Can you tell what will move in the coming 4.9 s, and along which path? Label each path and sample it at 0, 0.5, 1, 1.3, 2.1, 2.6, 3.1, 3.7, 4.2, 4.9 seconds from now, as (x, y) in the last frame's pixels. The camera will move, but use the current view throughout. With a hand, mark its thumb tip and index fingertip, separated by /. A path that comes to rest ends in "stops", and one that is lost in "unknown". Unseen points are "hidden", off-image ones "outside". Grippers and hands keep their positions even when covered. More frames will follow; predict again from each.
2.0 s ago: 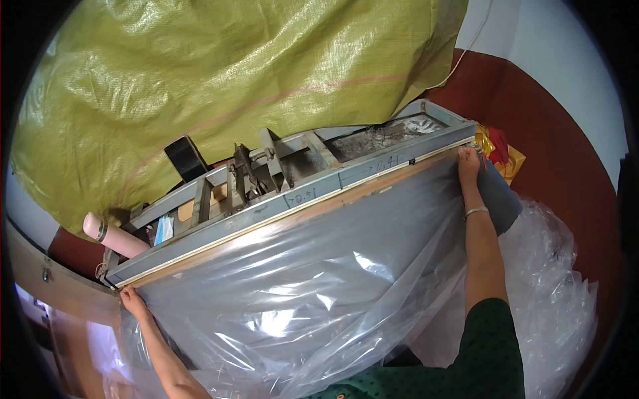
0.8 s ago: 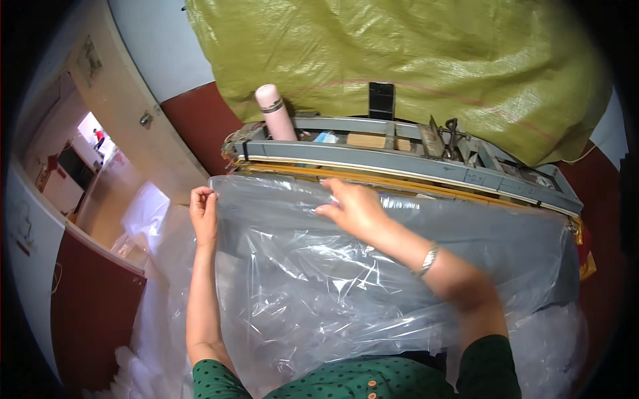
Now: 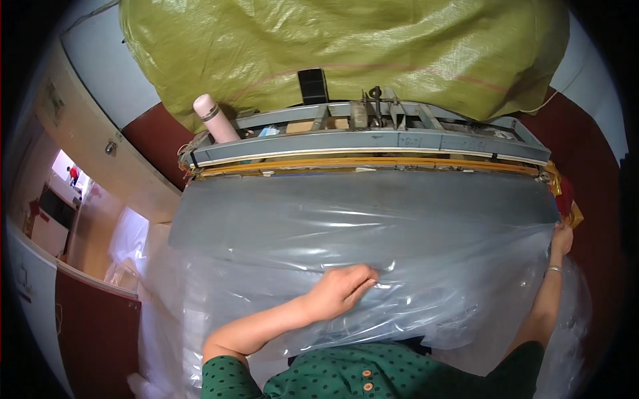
large clear plastic sheet: (364, 284) (339, 270) (331, 270) (333, 272) (355, 267) (385, 246) (380, 235) (331, 243) (309, 256) (379, 274)
left hand: (374, 287)/(374, 278) (123, 204)/(120, 204) (210, 207)/(199, 196) (253, 229)/(249, 212) (255, 198)/(250, 194) (209, 181)/(211, 186) (210, 173)/(210, 177) (202, 186)/(201, 186) (195, 235)/(186, 227) (289, 241)/(286, 236)
right hand: (558, 224)/(561, 229) (560, 229)/(562, 230) (562, 231)/(564, 232) (562, 232)/(564, 234) (588, 242)/(587, 239) (538, 183)/(537, 186) (535, 176)/(540, 179) (404, 131)/(407, 119) (408, 194)/(411, 195) (556, 223)/(558, 226)

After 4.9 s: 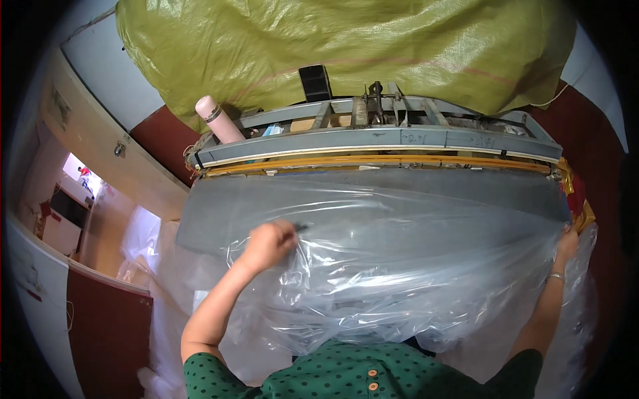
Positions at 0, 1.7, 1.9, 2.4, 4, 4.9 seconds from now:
large clear plastic sheet: (384, 274) (377, 260) (391, 250) (389, 235) (355, 287) (378, 283)
left hand: (293, 240)/(290, 236) (226, 168)/(229, 171) (223, 177)/(224, 182) (221, 171)/(220, 175) (311, 231)/(298, 225) (266, 318)/(269, 311)
right hand: (568, 224)/(571, 227) (590, 221)/(587, 217) (558, 189)/(558, 193) (547, 173)/(549, 177) (329, 218)/(330, 218) (562, 209)/(558, 206)

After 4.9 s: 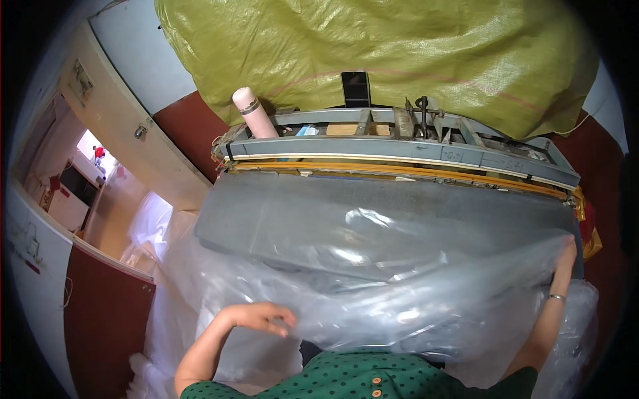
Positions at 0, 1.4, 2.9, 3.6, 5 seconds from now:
large clear plastic sheet: (389, 294) (453, 298) (387, 278) (423, 274) (381, 266)
left hand: (285, 321)/(289, 314) (508, 320)/(508, 316) (318, 214)/(317, 207) (301, 177)/(302, 178) (246, 195)/(241, 195)
right hand: (571, 234)/(567, 231) (573, 229)/(571, 233) (573, 231)/(573, 234) (589, 235)/(588, 233) (450, 174)/(455, 166)

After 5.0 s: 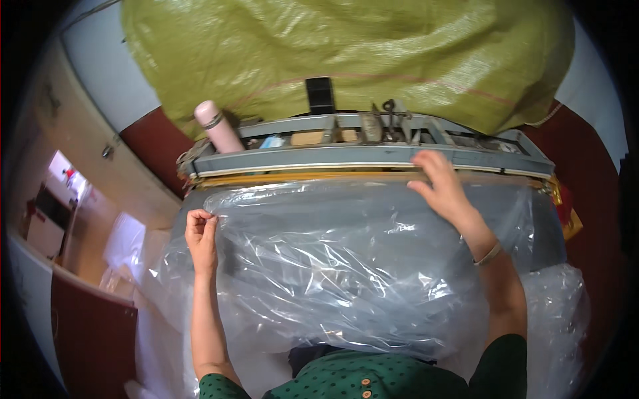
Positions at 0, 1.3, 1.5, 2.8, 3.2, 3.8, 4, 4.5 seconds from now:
large clear plastic sheet: (359, 274) (408, 296) (412, 294) (424, 300) (399, 277) (390, 250) (385, 256) (384, 265)
left hand: (216, 215)/(211, 215) (342, 269)/(342, 228) (349, 235)/(350, 207) (347, 187)/(345, 189) (242, 187)/(242, 191) (239, 177)/(237, 181) (229, 186)/(226, 188) (254, 222)/(247, 219)
right hand: (423, 177)/(427, 168) (543, 303)/(546, 306) (540, 307)/(542, 310) (560, 307)/(559, 313) (530, 202)/(530, 206) (523, 184)/(525, 188) (523, 185)/(525, 186) (534, 220)/(536, 223)

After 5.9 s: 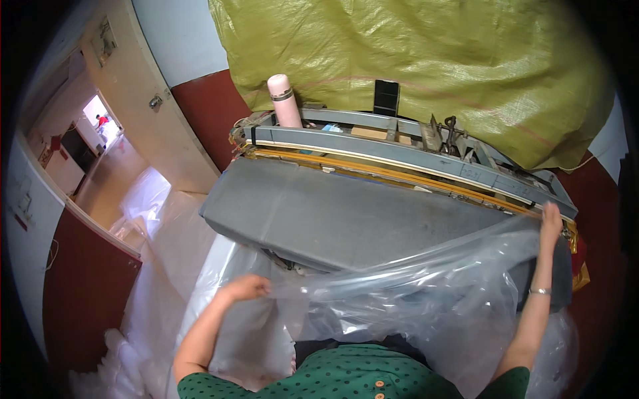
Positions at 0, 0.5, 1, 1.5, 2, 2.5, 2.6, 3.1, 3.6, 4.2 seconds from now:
large clear plastic sheet: (419, 294) (375, 260) (360, 262) (336, 260) (277, 274) (266, 300) (279, 291) (235, 226) (411, 283) (450, 287)
left hand: (264, 290)/(267, 287) (260, 199)/(249, 184) (225, 186)/(218, 182) (228, 266)/(228, 258) (170, 296)/(170, 296) (240, 343)/(216, 292) (252, 332)/(245, 295) (83, 270)/(56, 270) (313, 286)/(319, 264) (464, 213)/(457, 209)
right hand: (549, 206)/(545, 206) (565, 258)/(564, 262) (570, 265)/(574, 266) (563, 206)/(565, 206) (376, 195)/(378, 191) (257, 297)/(253, 293) (268, 256)/(273, 267) (435, 89)/(432, 82) (484, 316)/(487, 310) (489, 321)/(490, 310)

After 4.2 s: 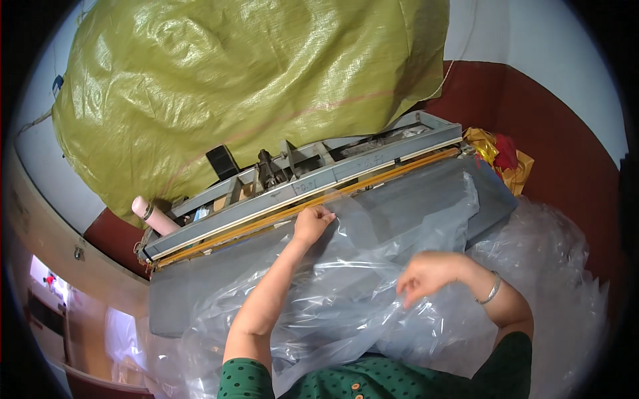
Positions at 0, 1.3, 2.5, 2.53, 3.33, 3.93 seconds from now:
large clear plastic sheet: (354, 289) (392, 281) (291, 306) (300, 303) (318, 307) (331, 308)
left hand: (337, 215)/(330, 215) (292, 309)/(296, 298) (181, 326)/(164, 315) (187, 336)/(170, 326) (230, 315)/(216, 296) (219, 284)/(213, 277)
right hand: (408, 300)/(405, 288) (471, 183)/(476, 182) (487, 174)/(489, 174) (491, 175)/(493, 174) (491, 175)/(494, 178) (506, 168)/(505, 171)

